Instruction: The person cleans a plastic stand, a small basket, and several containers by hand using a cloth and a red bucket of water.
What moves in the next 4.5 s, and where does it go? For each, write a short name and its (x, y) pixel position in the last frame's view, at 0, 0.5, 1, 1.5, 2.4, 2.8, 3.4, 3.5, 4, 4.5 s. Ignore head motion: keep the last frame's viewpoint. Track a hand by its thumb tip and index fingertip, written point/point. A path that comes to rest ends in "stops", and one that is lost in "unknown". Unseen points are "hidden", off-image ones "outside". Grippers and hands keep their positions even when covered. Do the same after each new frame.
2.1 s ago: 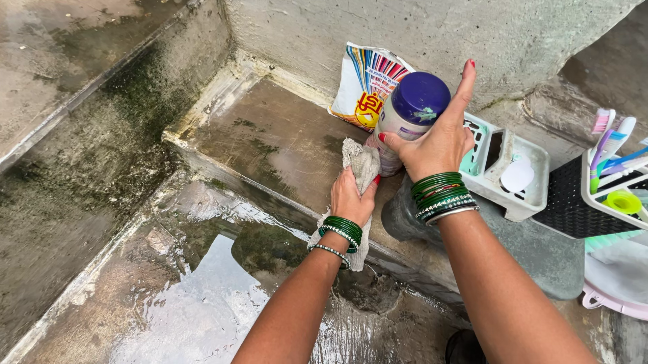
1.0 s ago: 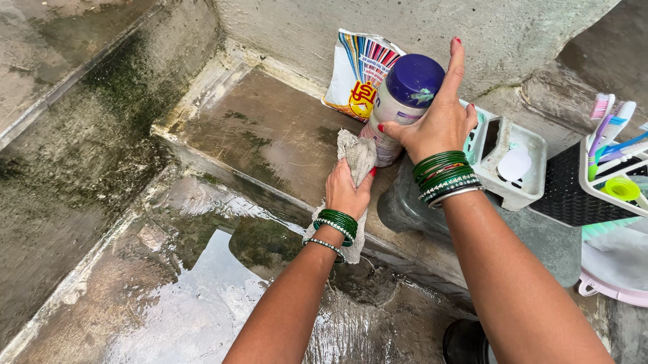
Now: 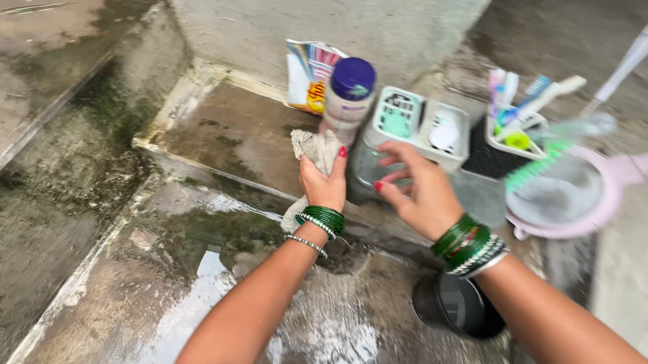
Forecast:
grey-white cleaning cloth: (315, 157) (517, 234) (477, 307) (446, 299) (446, 302) (463, 313) (491, 310) (496, 303) (484, 305) (480, 309)
left hand: (345, 152)/(314, 147) (513, 210)/(519, 188) (449, 302)/(455, 285) (445, 297)/(445, 271) (436, 286)/(441, 270) (438, 287)/(441, 273) (479, 272)/(483, 276) (465, 261)/(486, 279) (457, 251)/(469, 269) (467, 253)/(478, 276)
right hand: (382, 189)/(382, 146) (538, 246)/(568, 200) (496, 319)/(497, 304) (445, 325)/(446, 312) (439, 317)/(433, 309) (457, 297)/(461, 288) (504, 280)/(491, 293) (526, 278)/(508, 289) (500, 307)/(492, 280) (486, 294)/(479, 279)

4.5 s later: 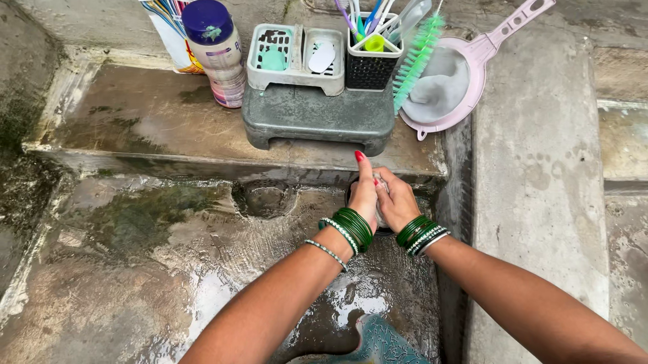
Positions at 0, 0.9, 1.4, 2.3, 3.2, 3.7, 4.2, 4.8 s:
left hand: (358, 155)/(382, 176) (351, 161)/(392, 174) (350, 159)/(396, 169) (373, 225)/(371, 212) (377, 217)/(368, 190) (383, 222)/(378, 215) (372, 200)/(369, 193) (373, 193)/(370, 193)
right hand: (375, 183)/(370, 174) (377, 172)/(371, 187) (383, 174)/(379, 178) (379, 220)/(382, 183) (375, 210)/(372, 187) (380, 212)/(365, 168) (382, 210)/(389, 202) (384, 207)/(390, 205)

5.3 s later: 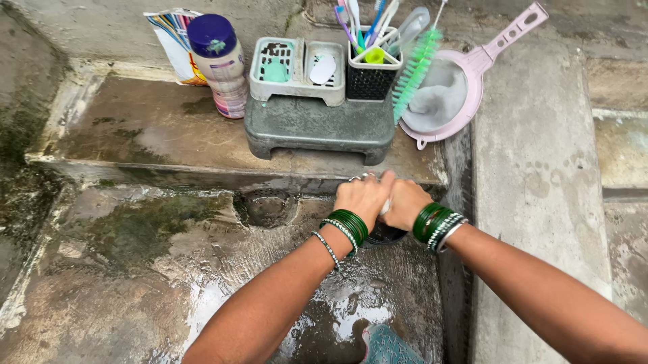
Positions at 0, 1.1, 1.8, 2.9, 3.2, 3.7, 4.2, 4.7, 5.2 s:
grey-white cleaning cloth: (385, 204) (375, 196) (381, 198) (383, 196) (383, 194) (386, 186) (365, 199) (368, 200) (370, 199)
left hand: (376, 198)/(381, 182) (372, 214)/(366, 198) (370, 192)/(367, 195) (371, 188)/(368, 192) (372, 187)/(370, 186) (376, 210)/(368, 188) (372, 231)/(360, 222) (357, 207)/(356, 201) (358, 200)/(356, 201)
right hand: (380, 212)/(386, 203) (374, 204)/(366, 176) (378, 207)/(385, 200) (369, 205)/(373, 198) (368, 204)/(373, 195) (380, 212)/(376, 174) (366, 212)/(345, 177) (366, 209)/(365, 191) (363, 205)/(361, 196)

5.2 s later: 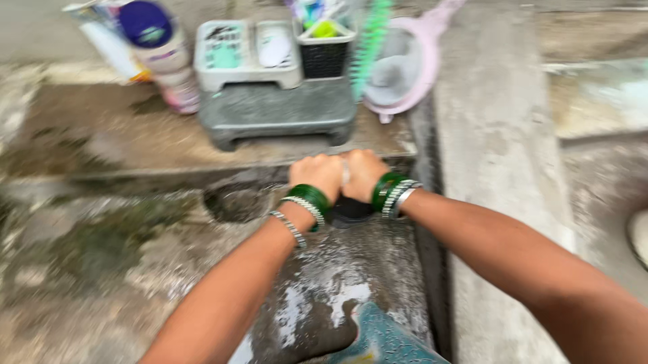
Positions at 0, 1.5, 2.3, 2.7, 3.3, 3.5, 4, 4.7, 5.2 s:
grey-white cleaning cloth: (345, 172) outside outside outside outside outside outside outside outside
white plastic bucket: (640, 238) (640, 238) outside outside outside stops
left hand: (333, 174)/(332, 176) outside outside outside outside outside outside outside outside
right hand: (339, 179)/(336, 170) outside outside outside outside outside outside outside outside

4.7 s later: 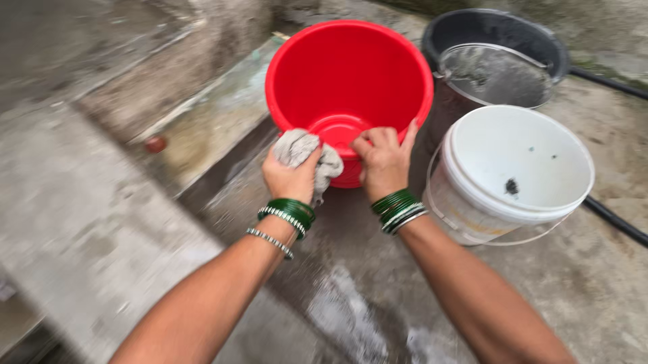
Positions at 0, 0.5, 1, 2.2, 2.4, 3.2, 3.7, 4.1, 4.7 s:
grey-white cleaning cloth: (307, 157) (53, 325) hidden outside outside outside outside outside outside
red plastic bucket: (348, 96) (187, 216) outside outside outside outside outside outside outside
left hand: (320, 143)/(301, 135) (58, 306)/(75, 280) unknown
right hand: (368, 153)/(355, 145) (196, 222)/(140, 215) unknown

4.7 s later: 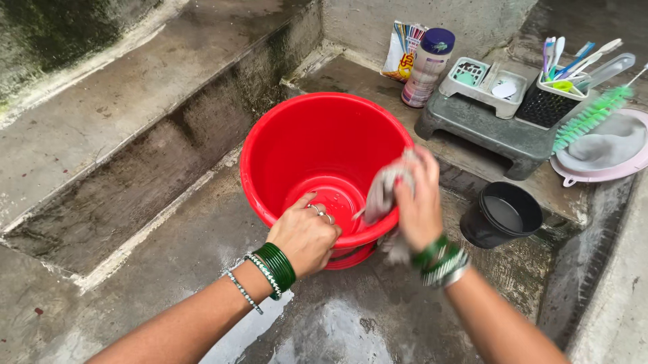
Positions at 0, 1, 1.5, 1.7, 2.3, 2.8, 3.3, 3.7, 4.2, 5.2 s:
grey-white cleaning cloth: (390, 194) (366, 219) (378, 181) (351, 214) (320, 236) (279, 237) (389, 190) (354, 238) (299, 217) (286, 192)
red plastic bucket: (328, 174) (312, 187) (319, 173) (325, 171) (324, 168) (302, 155) (320, 166) (320, 161) (320, 167) (311, 165)
left hand: (327, 242)/(323, 242) (340, 253)/(340, 240) (252, 161)/(242, 132) (252, 160)/(242, 133) (250, 159)/(244, 129) (249, 170)/(211, 150) (247, 142)/(239, 122) (243, 146)/(237, 127) (245, 154)/(235, 130) (228, 163)/(234, 148)
right hand: (401, 184)/(400, 165) (367, 231)/(368, 206) (395, 182)/(386, 167) (364, 227)/(349, 208) (332, 234)/(315, 212) (274, 229)/(265, 189) (386, 212)/(356, 193) (273, 226)/(260, 200) (321, 230)/(299, 212) (252, 144)/(273, 129)

